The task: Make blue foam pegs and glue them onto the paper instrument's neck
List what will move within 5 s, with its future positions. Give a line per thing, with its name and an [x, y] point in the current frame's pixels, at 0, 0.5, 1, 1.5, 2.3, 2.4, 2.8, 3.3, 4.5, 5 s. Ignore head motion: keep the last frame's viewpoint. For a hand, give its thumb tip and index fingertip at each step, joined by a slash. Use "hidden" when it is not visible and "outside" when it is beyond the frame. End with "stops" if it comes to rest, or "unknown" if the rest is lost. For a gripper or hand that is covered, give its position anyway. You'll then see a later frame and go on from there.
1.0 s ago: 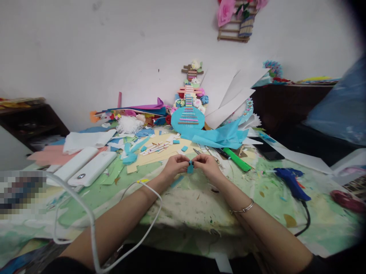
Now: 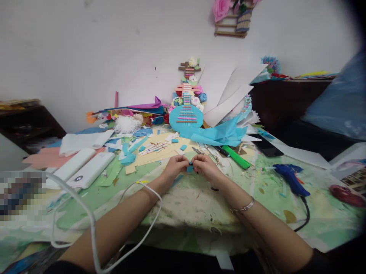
small blue foam peg: [190, 165] [190, 166] [189, 166] [190, 165] [190, 166] [190, 165] [190, 164] [190, 161] [189, 157] [191, 158]
blue hot glue gun: [292, 179] [292, 179] [292, 179] [292, 179] [292, 179] [292, 179] [292, 179] [292, 179] [292, 179] [287, 172]
right hand: [194, 164]/[194, 165] [195, 165]/[193, 164] [194, 164]/[193, 163] [194, 163]/[194, 163] [196, 164]/[192, 166] [196, 164]/[192, 166] [194, 162]/[192, 162] [189, 165]/[191, 159] [189, 165]/[192, 156] [279, 174]/[298, 174]

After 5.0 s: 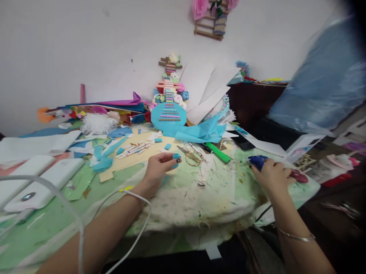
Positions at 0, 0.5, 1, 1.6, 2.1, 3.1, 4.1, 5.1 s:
small blue foam peg: [177, 157] [178, 158] [179, 161] [180, 162] [179, 162] [180, 161] [184, 165] [184, 169]
blue hot glue gun: [260, 162] [261, 155] [212, 174] [206, 177] [207, 177] [209, 181] [251, 174] [251, 174]
left hand: [181, 160]/[178, 156] [181, 162]/[179, 158] [183, 165]/[181, 160] [184, 165]/[182, 161] [184, 165]/[182, 160] [184, 166]/[182, 161] [186, 170]/[186, 166] [187, 172]/[188, 168]
right hand: [254, 165]/[267, 163] [256, 164]/[261, 161] [211, 187]/[200, 187] [202, 188]/[195, 189] [203, 188]/[197, 191] [202, 192]/[202, 190] [196, 163]/[192, 164] [190, 167]/[190, 169]

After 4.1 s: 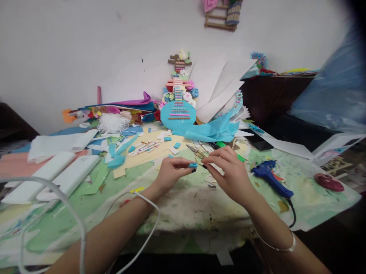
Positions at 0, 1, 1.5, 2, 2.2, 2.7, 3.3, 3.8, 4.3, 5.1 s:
small blue foam peg: [193, 165] [193, 169] [193, 168] [193, 168] [193, 168] [192, 168] [193, 165] [193, 166] [195, 168] [196, 142]
left hand: [196, 170]/[196, 166] [197, 173]/[198, 168] [197, 172]/[197, 169] [196, 172]/[197, 168] [196, 172]/[197, 168] [197, 172]/[196, 167] [196, 170]/[195, 164] [195, 170]/[195, 165] [197, 173]/[196, 169] [190, 163]/[190, 160]
right hand: [207, 164]/[203, 164] [200, 167]/[200, 170] [201, 167]/[200, 169] [200, 168]/[199, 169] [199, 166]/[199, 170] [198, 167]/[197, 171] [197, 178]/[193, 179] [195, 167]/[194, 159] [195, 170]/[192, 166] [196, 142]/[199, 144]

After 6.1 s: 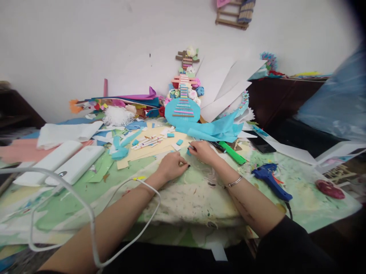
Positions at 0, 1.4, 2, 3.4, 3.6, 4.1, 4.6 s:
small blue foam peg: [189, 151] hidden hidden [176, 147] [176, 147] [173, 149] [174, 151]
flat blue foam piece: hidden [189, 146] [186, 156] [184, 148] [184, 148] [193, 139] [184, 142]
left hand: [187, 164]/[188, 166] [189, 156]/[184, 149] [185, 160]/[183, 157] [175, 144]/[172, 149] [166, 138]/[166, 148] [171, 148]/[173, 144] [171, 154]/[176, 152]
right hand: [191, 148]/[193, 152] [192, 143]/[195, 148] [187, 152]/[190, 154] [187, 147]/[185, 143] [189, 145]/[187, 142] [197, 135]/[196, 134] [193, 142]/[191, 143]

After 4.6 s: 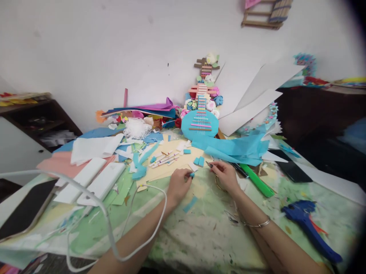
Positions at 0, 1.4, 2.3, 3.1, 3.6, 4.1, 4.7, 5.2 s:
left hand: [189, 178]/[193, 175] [147, 154]/[144, 156] [132, 134]/[135, 135] [134, 140]/[132, 140] [186, 141]/[179, 139] [173, 136]/[171, 133] [154, 148]/[162, 145] [161, 149]/[163, 151]
right hand: [212, 166]/[209, 166] [222, 180]/[220, 175] [222, 180]/[219, 175] [223, 180]/[219, 176] [223, 180]/[219, 175] [222, 181]/[222, 175] [222, 183]/[225, 166] [221, 183]/[224, 167]

